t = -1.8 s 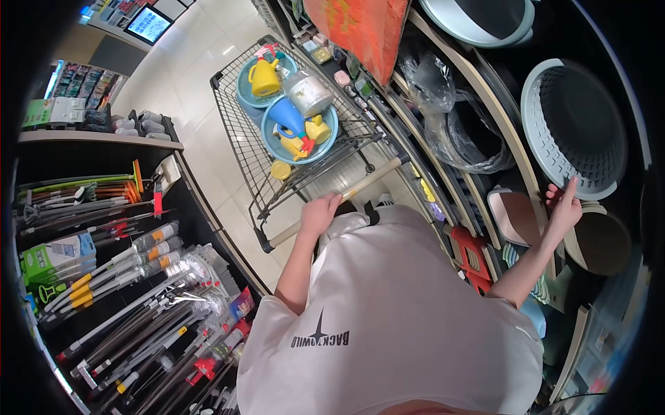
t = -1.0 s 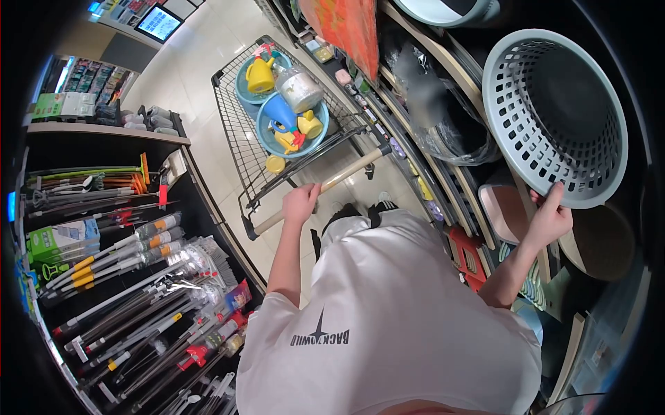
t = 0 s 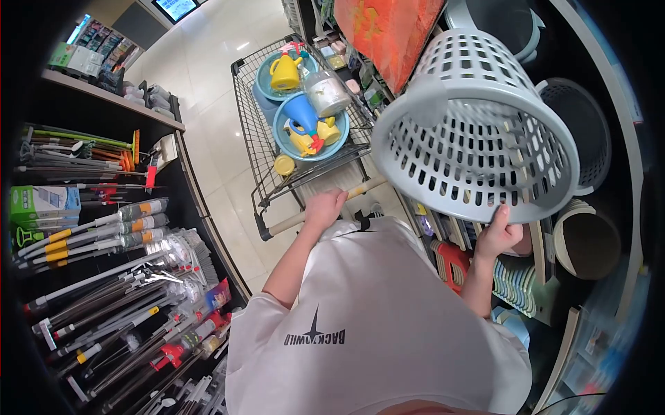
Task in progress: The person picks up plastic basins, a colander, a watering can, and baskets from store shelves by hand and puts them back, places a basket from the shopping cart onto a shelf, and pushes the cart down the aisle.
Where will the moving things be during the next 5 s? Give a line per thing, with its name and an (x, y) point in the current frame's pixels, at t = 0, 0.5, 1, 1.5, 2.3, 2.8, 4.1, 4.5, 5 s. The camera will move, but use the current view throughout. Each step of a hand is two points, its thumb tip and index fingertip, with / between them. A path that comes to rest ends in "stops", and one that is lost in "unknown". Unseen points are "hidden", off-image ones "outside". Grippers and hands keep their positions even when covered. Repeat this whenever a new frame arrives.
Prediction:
light gray perforated plastic basket: (475, 130) (378, 127) (373, 128) (375, 142) (384, 141) (384, 134) (498, 108) (537, 131) (572, 135)
black wire shopping cart: (301, 124) (287, 139) (287, 139) (287, 139) (287, 139) (287, 139) (287, 139) (339, 123) (339, 124)
left hand: (346, 195)/(341, 198) (335, 194)/(303, 157) (331, 197)/(311, 164) (317, 182)/(281, 165) (318, 198)/(287, 176) (338, 195)/(300, 166) (369, 162)/(369, 155) (370, 189)/(369, 187) (372, 189)/(371, 189)
right hand: (506, 203)/(493, 206) (435, 181)/(432, 182) (424, 171)/(424, 156) (434, 165)/(424, 153) (440, 163)/(425, 160) (433, 167)/(433, 145) (476, 195)/(482, 186) (491, 198)/(508, 189) (536, 171)/(532, 167)

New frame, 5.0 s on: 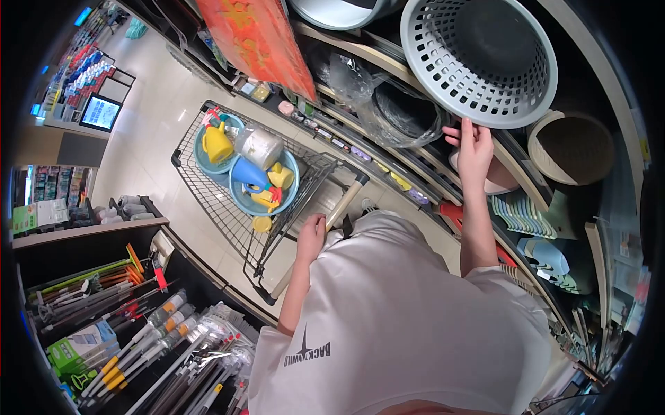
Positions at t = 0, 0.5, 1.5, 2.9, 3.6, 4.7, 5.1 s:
black wire shopping cart: (257, 187) (254, 189) (214, 207) (129, 185) (119, 223) (107, 190) (103, 179)
left hand: (323, 219)/(324, 217) (319, 226)/(320, 223) (277, 264)/(276, 262) (176, 235)/(171, 230) (164, 259)/(166, 257) (135, 228)/(139, 226) (125, 215)/(129, 215)
right hand: (466, 119)/(461, 115) (480, 106)/(462, 107) (339, 170)/(336, 160) (229, 136)/(225, 128) (197, 185)/(198, 176) (177, 182)/(179, 174) (165, 191)/(168, 184)

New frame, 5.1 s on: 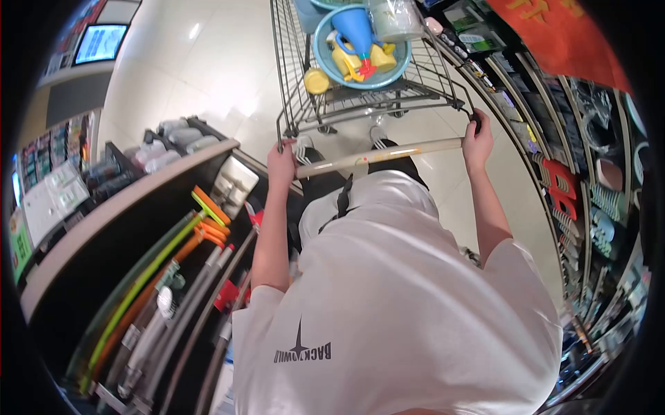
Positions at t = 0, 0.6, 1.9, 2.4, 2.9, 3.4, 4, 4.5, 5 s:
black wire shopping cart: (362, 54) (315, 69) (329, 96) (331, 67) (377, 43) (410, 20) (449, 36) (492, 86) (523, 116)
left hand: (288, 144)/(296, 143) (237, 163)/(244, 162) (233, 107)/(236, 102) (248, 31)/(252, 28) outside outside outside outside (510, 30)/(508, 27)
right hand: (473, 122)/(476, 111) (413, 185)/(420, 173) (342, 229)/(355, 226) (299, 186)/(316, 192) (300, 136)/(315, 141) (300, 93)/(313, 99) (332, 66)/(336, 72) (397, 85)/(394, 92) (451, 126)/(449, 129)

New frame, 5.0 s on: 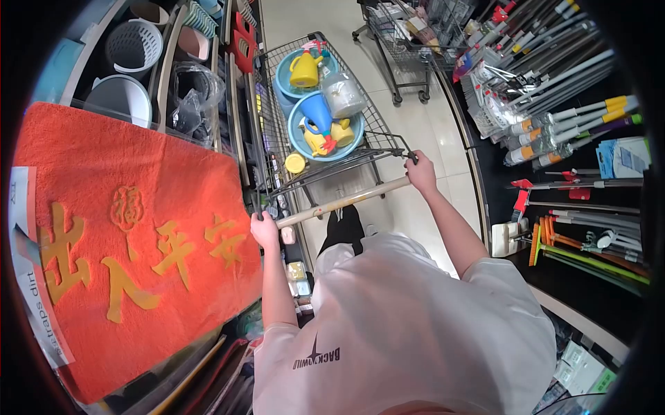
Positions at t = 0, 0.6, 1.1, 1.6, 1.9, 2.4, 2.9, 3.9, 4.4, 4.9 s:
black wire shopping cart: (322, 122) (309, 72) (298, 33) (287, 6) (281, 2) outside outside outside stops
left hand: (264, 212)/(258, 213) (257, 151)/(250, 154) (246, 100)/(241, 106) (249, 50)/(243, 51) (267, 45)/(261, 45) (262, 33)/(260, 30) (258, 23)/(256, 19) outside outside outside
right hand: (411, 159)/(411, 157) (401, 103)/(401, 103) (373, 56)/(376, 59) (333, 41)/(336, 35) (329, 29)/(332, 27) (322, 16)/(324, 15) (312, 8)/(314, 6) outside outside outside

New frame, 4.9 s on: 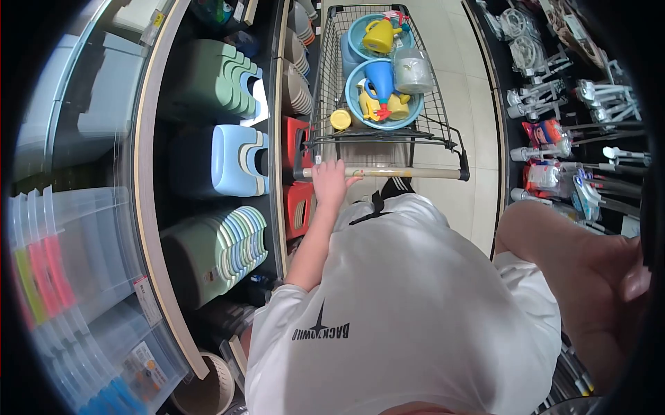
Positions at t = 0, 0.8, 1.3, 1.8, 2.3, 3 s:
black wire shopping cart: (381, 88) (360, 53) (335, 52) (326, 54) (326, 55) (337, 53)
left hand: (358, 178)/(340, 168) (360, 129)/(346, 125) (342, 111)/(327, 110) (286, 134)/(286, 131) (199, 113)/(195, 102) (273, 49)/(268, 39)

